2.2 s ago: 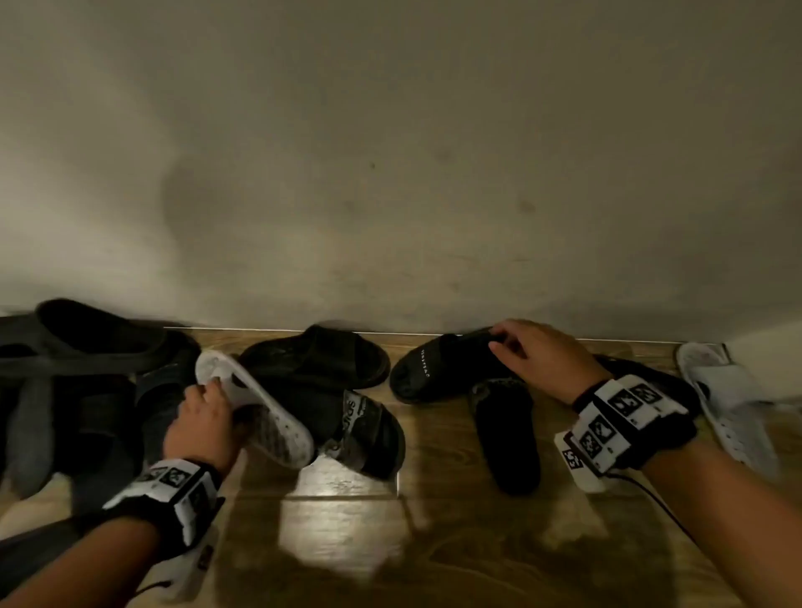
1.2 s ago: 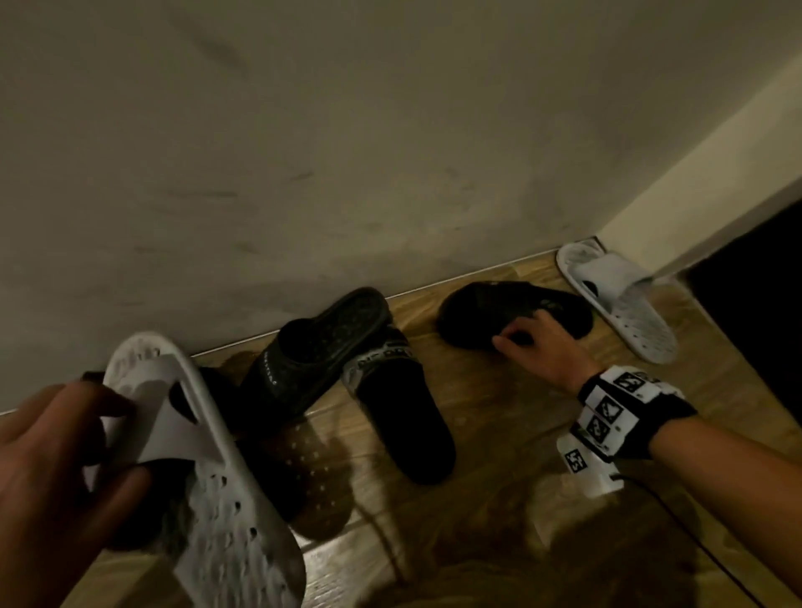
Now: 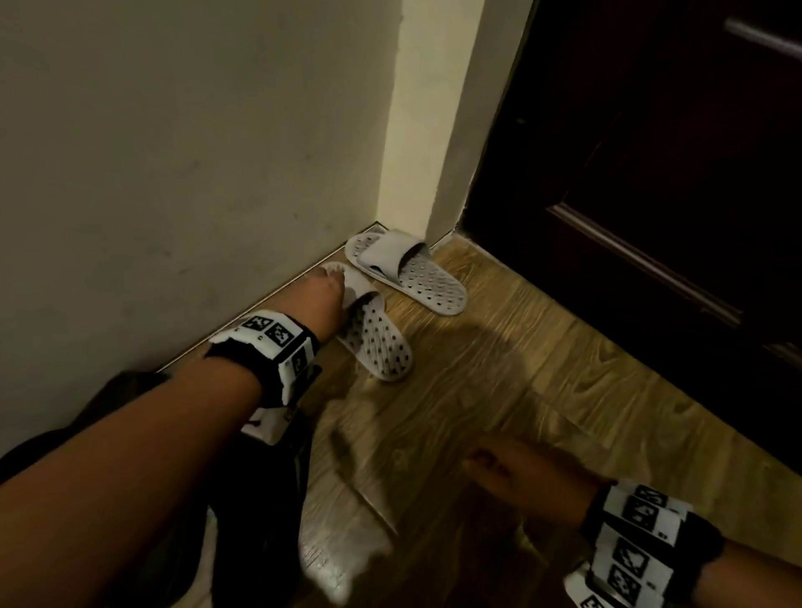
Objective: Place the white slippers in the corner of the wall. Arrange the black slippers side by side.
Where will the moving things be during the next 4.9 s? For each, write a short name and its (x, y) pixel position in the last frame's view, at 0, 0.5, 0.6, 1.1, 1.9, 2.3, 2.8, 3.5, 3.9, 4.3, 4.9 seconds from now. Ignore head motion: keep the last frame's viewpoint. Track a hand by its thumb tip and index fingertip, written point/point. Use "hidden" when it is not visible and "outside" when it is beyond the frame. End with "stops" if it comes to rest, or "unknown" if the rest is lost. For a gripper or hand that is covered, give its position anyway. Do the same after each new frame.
white perforated slipper: (366, 323) (362, 316) (364, 313) (378, 305) (371, 299) stops
black slide with worn logo strap: (156, 481) (156, 481) (156, 481) (156, 481) (156, 481) (156, 481) (156, 481) (156, 481) (156, 481) (140, 514) (177, 568)
left hand: (341, 310)/(335, 287) (373, 373)/(365, 350) (382, 371)/(376, 352) (414, 367)/(408, 336) (311, 491)/(312, 456) (267, 557)/(278, 523) outside/(199, 606) outside outside outside outside
right hand: (464, 462)/(460, 459) (439, 458)/(436, 455) (443, 457)/(441, 456) (444, 454)/(441, 451) (372, 488)/(374, 485) (323, 515)/(334, 502) (237, 604)/(256, 583) outside (222, 590)/(225, 539) (137, 520)/(143, 486) (136, 600)/(164, 523)

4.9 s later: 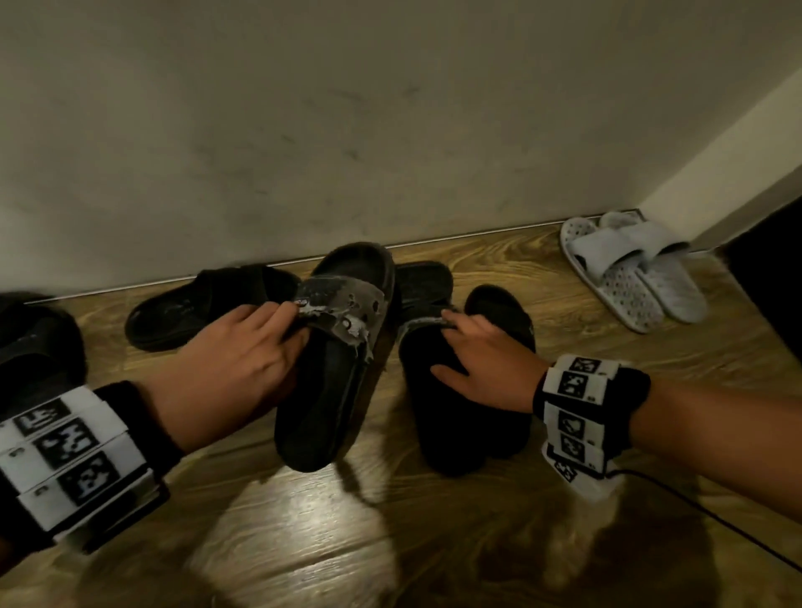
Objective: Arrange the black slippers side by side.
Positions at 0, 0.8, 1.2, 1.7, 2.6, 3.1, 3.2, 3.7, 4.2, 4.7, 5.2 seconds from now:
black slide with Adidas logo strap: (335, 355) (433, 315) (446, 280) (512, 296) (500, 301) (509, 293) stops
black slide with worn logo strap: (436, 370) (590, 351) (527, 355) (558, 301) (558, 293) (568, 286) stops
plain black slide with glossy insole: (211, 305) (211, 305) (211, 305) (211, 305) (211, 305) (211, 305) (211, 305) (211, 305) (211, 305) (211, 305) (190, 321)
left hand: (293, 368)/(297, 337) (414, 306)/(413, 277) (443, 270)/(437, 249) (517, 280)/(498, 275) (511, 318)/(503, 295) (504, 319)/(505, 294) (500, 325)/(498, 303) (405, 401)/(414, 357) (324, 437)/(324, 403) (217, 385)/(218, 364) (199, 365)/(199, 344)
right hand: (433, 367)/(444, 335) (584, 323)/(598, 315) (534, 336)/(533, 319) (567, 352)/(564, 332) (591, 361)/(598, 362) (580, 364)/(588, 365) (570, 364)/(576, 367) (462, 405)/(468, 404) (426, 437)/(425, 412) (383, 484)/(379, 452) (427, 464)/(415, 415)

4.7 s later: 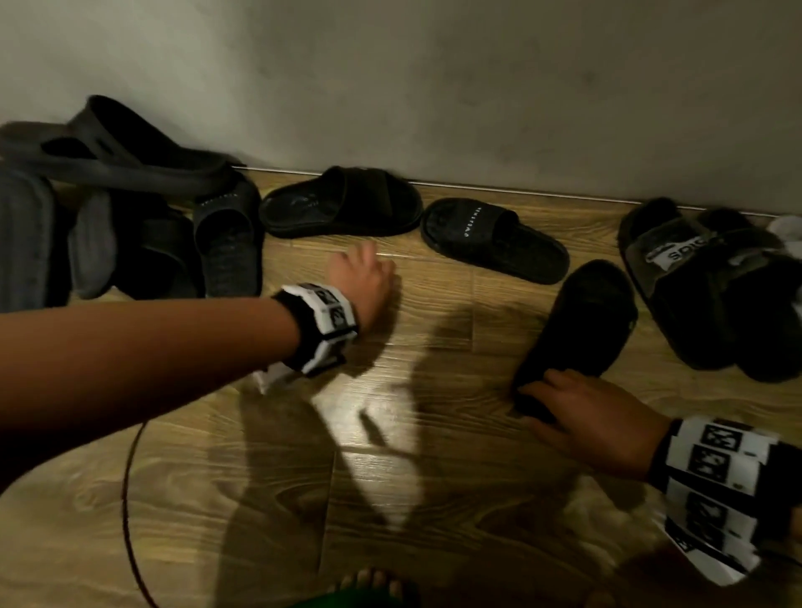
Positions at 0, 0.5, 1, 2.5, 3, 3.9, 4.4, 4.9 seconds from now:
plain black slide: (576, 336) (576, 336) (584, 343) (592, 341) (589, 339) (596, 274) (600, 275) (598, 261)
plain black slide with glossy insole: (341, 204) (345, 219) (393, 348) (359, 349) (468, 342) (524, 281) (530, 275) (531, 263)
left hand: (383, 281)/(382, 264) (369, 260)/(366, 241) (459, 379)/(449, 330) (389, 312)/(353, 303) (501, 294)/(504, 282) (534, 267)/(531, 238) (524, 282)/(540, 238) (447, 378)/(436, 383)
right hand: (519, 415)/(512, 387) (559, 414)/(550, 367) (580, 383)/(578, 359) (584, 417)/(577, 384) (591, 406)/(589, 378) (599, 354)/(612, 321) (599, 360)/(612, 336) (574, 390)/(576, 363)

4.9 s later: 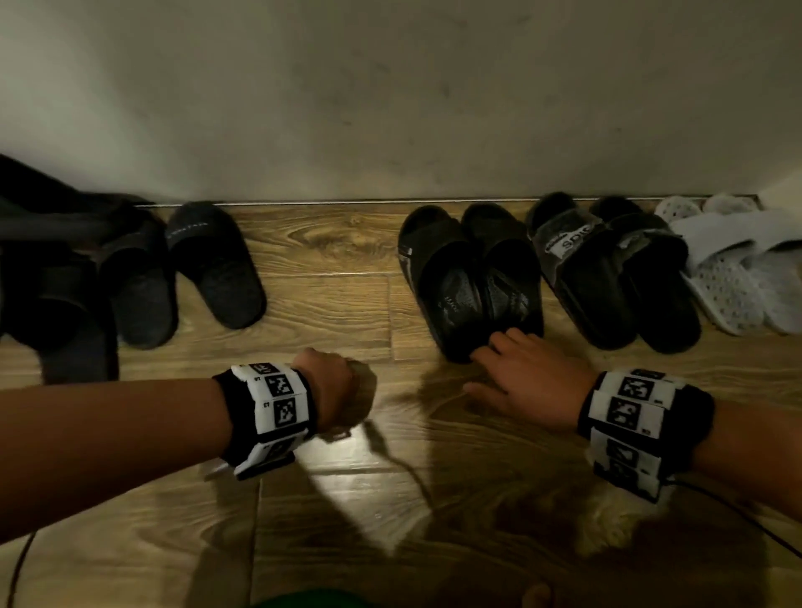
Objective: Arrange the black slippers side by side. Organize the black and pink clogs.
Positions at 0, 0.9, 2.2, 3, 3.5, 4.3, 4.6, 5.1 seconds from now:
black slide with small white lettering: (215, 263) (215, 263) (212, 270) (343, 324) (352, 282) (338, 252) stops
black slide with small white lettering: (138, 278) (138, 278) (151, 309) (290, 291) (298, 275) (283, 265) stops
left hand: (354, 390)/(346, 396) (198, 422)/(201, 412) (169, 373)/(168, 350) (279, 360)/(284, 343) (299, 343)/(306, 322) (209, 344)/(208, 313) (126, 380)/(122, 356) (70, 416)/(76, 403)
right hand: (467, 386)/(476, 358) (323, 386)/(338, 358) (228, 367)/(230, 316) (327, 405)/(322, 358) (327, 357)/(338, 311) (234, 327)/(242, 309) (220, 353)/(231, 341) (168, 396)/(185, 371)

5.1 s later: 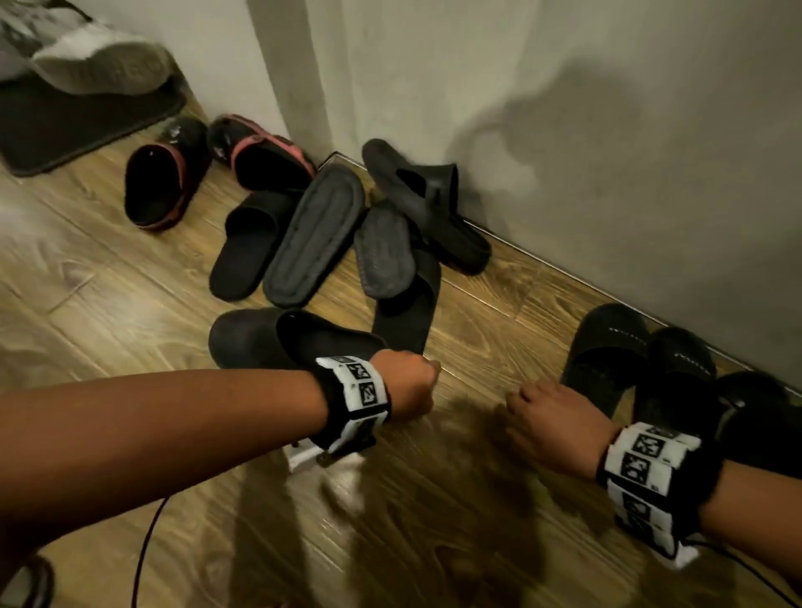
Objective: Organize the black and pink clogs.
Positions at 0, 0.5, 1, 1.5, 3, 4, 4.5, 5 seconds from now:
chunky dark slipper with side cutouts: (426, 204) (426, 204) (426, 204) (426, 204) (426, 204) (420, 194) (417, 201) (515, 284)
chunky dark closed-toe slipper: (297, 342) (297, 342) (299, 353) (269, 376) (270, 386) stops
thin dark grey slide: (313, 234) (313, 234) (313, 234) (313, 234) (337, 235) (324, 248) (317, 254) (305, 259)
thin dark grey slide: (385, 248) (385, 248) (385, 248) (385, 248) (385, 248) (385, 248) (385, 248) (340, 257)
left hand: (427, 391)/(423, 379) (424, 384)/(422, 377) (298, 316)/(266, 296) (291, 330)/(295, 326) (331, 229)/(333, 232) (291, 296)/(290, 296) (297, 320)/(290, 323) (313, 320)/(306, 318)
right hand: (506, 426)/(509, 405) (448, 410)/(453, 389) (425, 368)/(431, 360) (452, 376)/(457, 363) (447, 363)/(452, 354) (425, 249)/(425, 207) (402, 243)/(406, 206) (474, 310)/(496, 281)

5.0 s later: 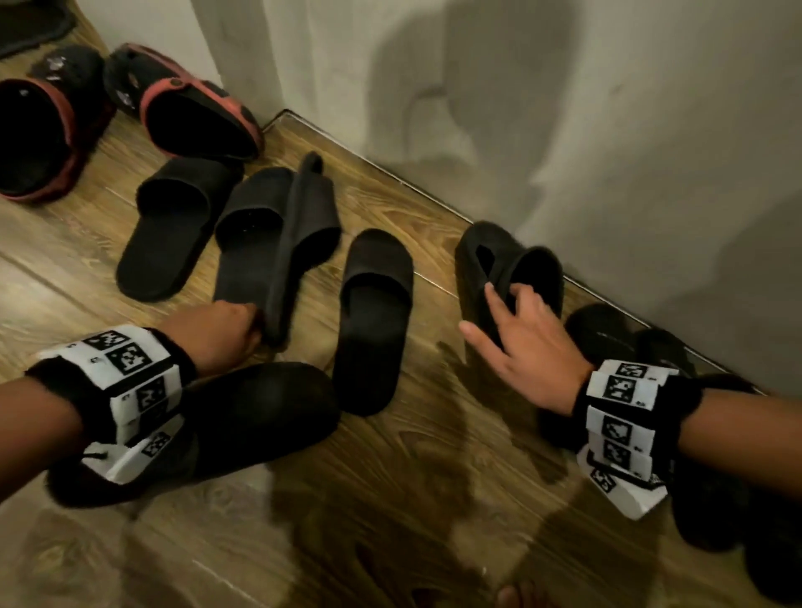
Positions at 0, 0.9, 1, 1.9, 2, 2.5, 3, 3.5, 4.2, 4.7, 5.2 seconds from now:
chunky dark slipper with side cutouts: (508, 288) (539, 357) (540, 359) (550, 347) (549, 345) (556, 344) (557, 349) (549, 356) (451, 326) stops
chunky dark closed-toe slipper: (207, 430) (206, 442) (218, 445) (447, 296) (464, 291) (421, 284) (461, 317) (467, 312) (454, 303) stops
thin black slide: (373, 320) (373, 320) (373, 320) (373, 320) (373, 320) (383, 227) (365, 249) stops
left hand: (263, 331)/(254, 326) (224, 421)/(259, 377) (221, 429)/(270, 391) (456, 278)/(482, 250) (473, 265)/(497, 239) (470, 289)/(494, 266) (479, 276)/(493, 252) (455, 329)/(468, 273) (188, 308)/(188, 301) (223, 273)/(223, 268) (218, 309)/(223, 276)
right hand: (468, 327)/(489, 287) (496, 373)/(503, 352) (497, 372)/(505, 350) (511, 345)/(512, 332) (514, 342)/(516, 331) (515, 340)/(526, 338) (516, 341)/(528, 337) (492, 352)/(503, 343) (372, 404)/(385, 384) (346, 379)/(371, 362) (323, 310)/(334, 276)

